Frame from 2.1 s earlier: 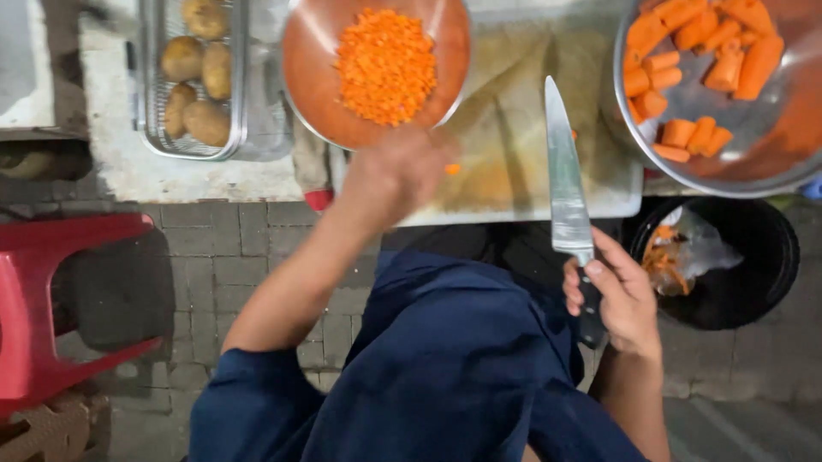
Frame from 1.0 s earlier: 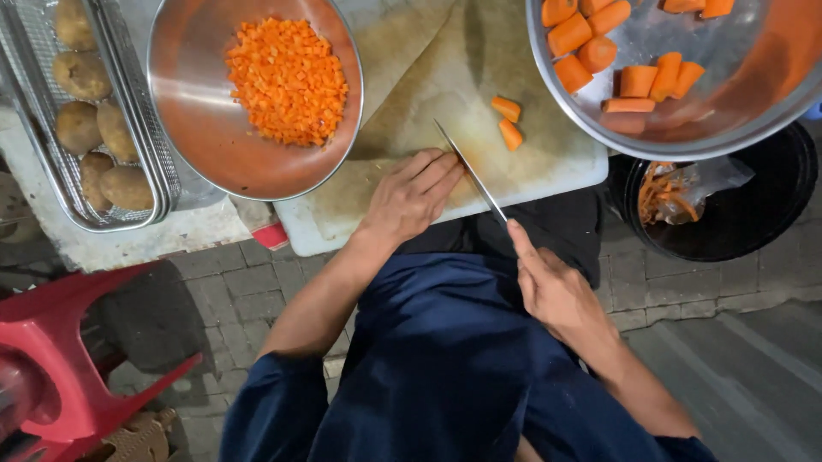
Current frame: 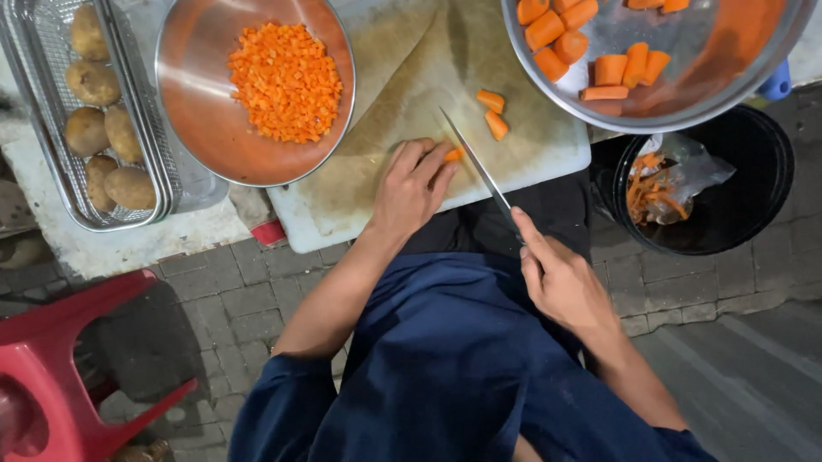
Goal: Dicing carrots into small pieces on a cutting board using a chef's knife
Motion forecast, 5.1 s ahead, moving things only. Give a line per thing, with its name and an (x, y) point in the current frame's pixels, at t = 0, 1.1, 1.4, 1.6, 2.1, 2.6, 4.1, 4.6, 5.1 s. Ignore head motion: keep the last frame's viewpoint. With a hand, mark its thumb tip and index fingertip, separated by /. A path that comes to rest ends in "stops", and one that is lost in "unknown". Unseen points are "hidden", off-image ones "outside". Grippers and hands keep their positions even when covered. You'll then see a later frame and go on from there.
chef's knife with black handle: (491, 184) (478, 184) (471, 184) (473, 185) (493, 186) (554, 229) (562, 178) (558, 179) (548, 184)
left hand: (455, 162)/(451, 145) (439, 162)/(437, 157) (439, 163)/(437, 161) (437, 162)/(435, 162) (443, 151)/(439, 154) (435, 184)/(461, 158) (505, 122)/(507, 113) (497, 120)/(490, 116) (497, 94)/(482, 96)
right hand: (527, 253)/(513, 212) (519, 249)/(504, 203) (513, 246)/(493, 202) (514, 252)/(496, 206) (533, 247)/(516, 211) (599, 287)/(584, 257) (568, 259)/(574, 226) (567, 260)/(573, 229) (565, 265)/(568, 234)

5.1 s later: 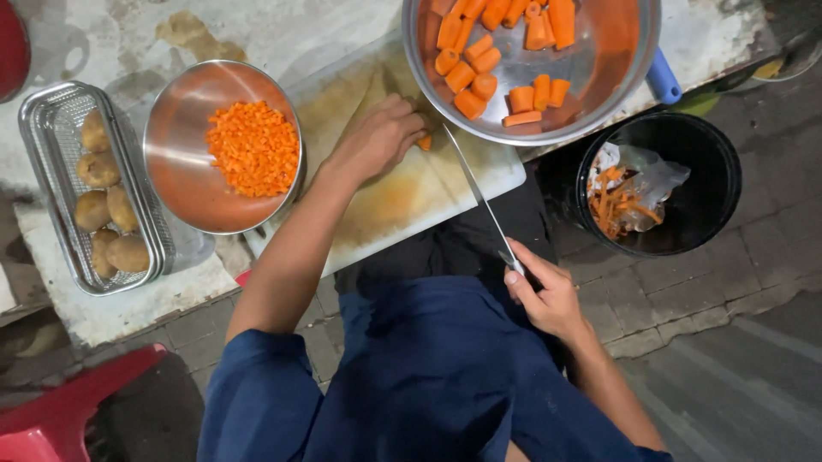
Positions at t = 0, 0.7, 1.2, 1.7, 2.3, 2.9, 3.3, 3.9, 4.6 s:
chef's knife with black handle: (483, 201) (462, 213) (457, 233) (466, 239) (445, 216) (434, 200) (436, 212) (467, 202) (460, 225)
pair of carrot slabs: (423, 141) (416, 189) (418, 193) (413, 187) (411, 183) (405, 181) (406, 186) (419, 184) (413, 193)
left hand: (426, 133)/(415, 136) (415, 187)/(420, 184) (416, 188)/(422, 185) (404, 207)/(416, 195) (406, 207)/(420, 193) (403, 205)/(416, 195) (403, 204)/(416, 193) (413, 199)/(418, 187) (420, 203)/(412, 179)
right hand: (512, 272)/(509, 243) (484, 263)/(477, 234) (481, 280)/(470, 249) (500, 289)/(486, 259) (481, 271)/(465, 233) (470, 251)/(451, 213) (476, 266)/(456, 225) (505, 258)/(488, 215) (491, 275)/(475, 239)

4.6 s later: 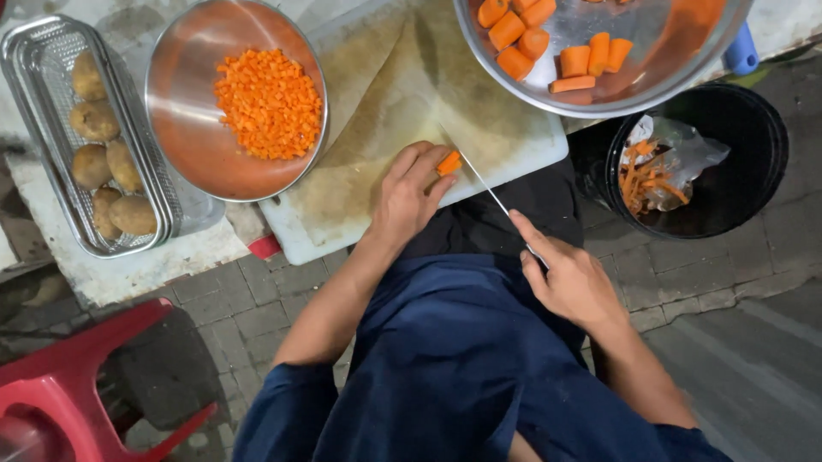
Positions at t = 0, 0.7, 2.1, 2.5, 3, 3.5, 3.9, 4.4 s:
chef's knife with black handle: (496, 200) (472, 182) (408, 124) (405, 127) (406, 132) (419, 157) (546, 236) (479, 169)
pair of carrot slabs: (448, 163) (445, 165) (436, 168) (431, 165) (430, 151) (425, 152) (445, 167) hidden
left hand: (454, 174)/(448, 148) (451, 171)/(449, 166) (437, 174)/(438, 174) (434, 176)/(437, 172) (428, 173)/(432, 173) (464, 185)/(474, 183) (449, 156)/(446, 153) (467, 135)/(440, 100)
right hand: (526, 257)/(512, 217) (519, 245)/(502, 203) (459, 184)/(439, 134) (449, 190)/(429, 139) (451, 206)/(433, 150) (483, 230)/(490, 198) (606, 311)/(611, 273) (497, 223)/(493, 204)

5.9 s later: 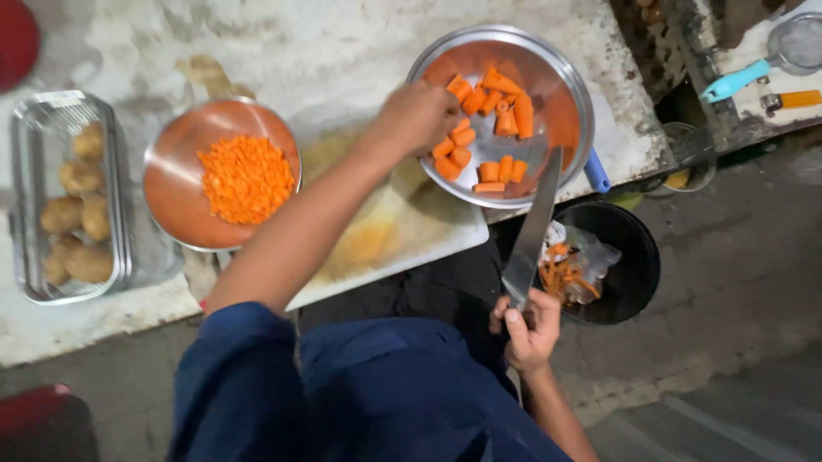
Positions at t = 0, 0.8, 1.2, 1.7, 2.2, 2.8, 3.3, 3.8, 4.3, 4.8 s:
chef's knife with black handle: (529, 244) (529, 260) (427, 240) (396, 256) (405, 260) (394, 235) (405, 269) (367, 221) (433, 254) (417, 267)
thick carrot chunk: hidden (449, 153) (379, 240) (376, 240) (382, 226) (378, 232) (377, 228) (368, 232) (379, 232) (371, 243)
left hand: (454, 116)/(447, 124) (459, 155)/(470, 140) (378, 247)/(382, 246) (372, 246)/(380, 242) (378, 234)/(387, 229) (374, 244)/(381, 237) (369, 243)/(378, 234) (363, 242)/(374, 236) (378, 240)/(377, 230) (381, 247)/(370, 234)
right hand: (512, 313)/(528, 297) (507, 317)/(534, 292) (439, 294)/(446, 255) (429, 308)/(414, 272) (437, 316)/(418, 273) (430, 293)/(412, 256) (441, 326)/(423, 286) (398, 276)/(383, 238) (456, 309)/(450, 266) (449, 325)/(435, 282)

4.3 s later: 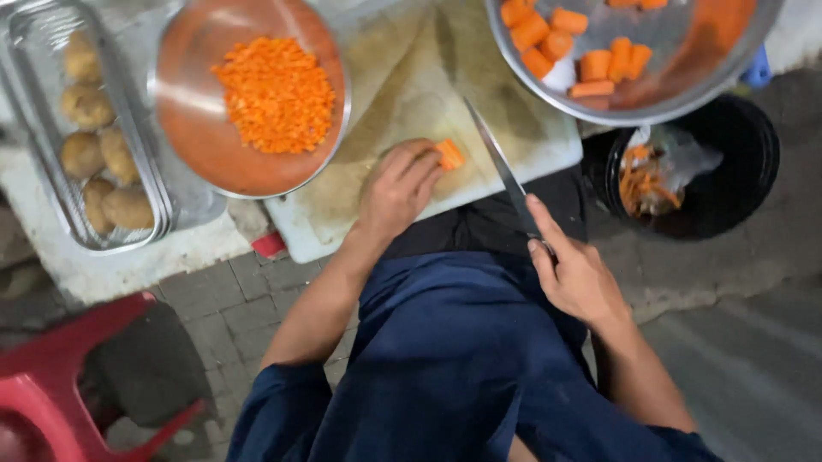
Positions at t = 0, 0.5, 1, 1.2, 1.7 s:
chef's knife with black handle: (510, 182) (489, 197) (537, 186) (488, 201) (477, 200)
thick carrot chunk: (443, 157) (434, 171) (442, 176) (445, 167) (436, 169)
stack of carrot slices: (453, 153) (453, 144) (509, 87) stops
left hand: (442, 168)/(440, 154) (445, 175)/(433, 160) (444, 185)/(442, 176) (445, 177)/(448, 168) (433, 181)/(441, 172)
right hand: (538, 247)/(532, 197) (529, 264)/(512, 215) (562, 252)/(552, 201) (519, 266)/(505, 222) (519, 259)/(493, 213)

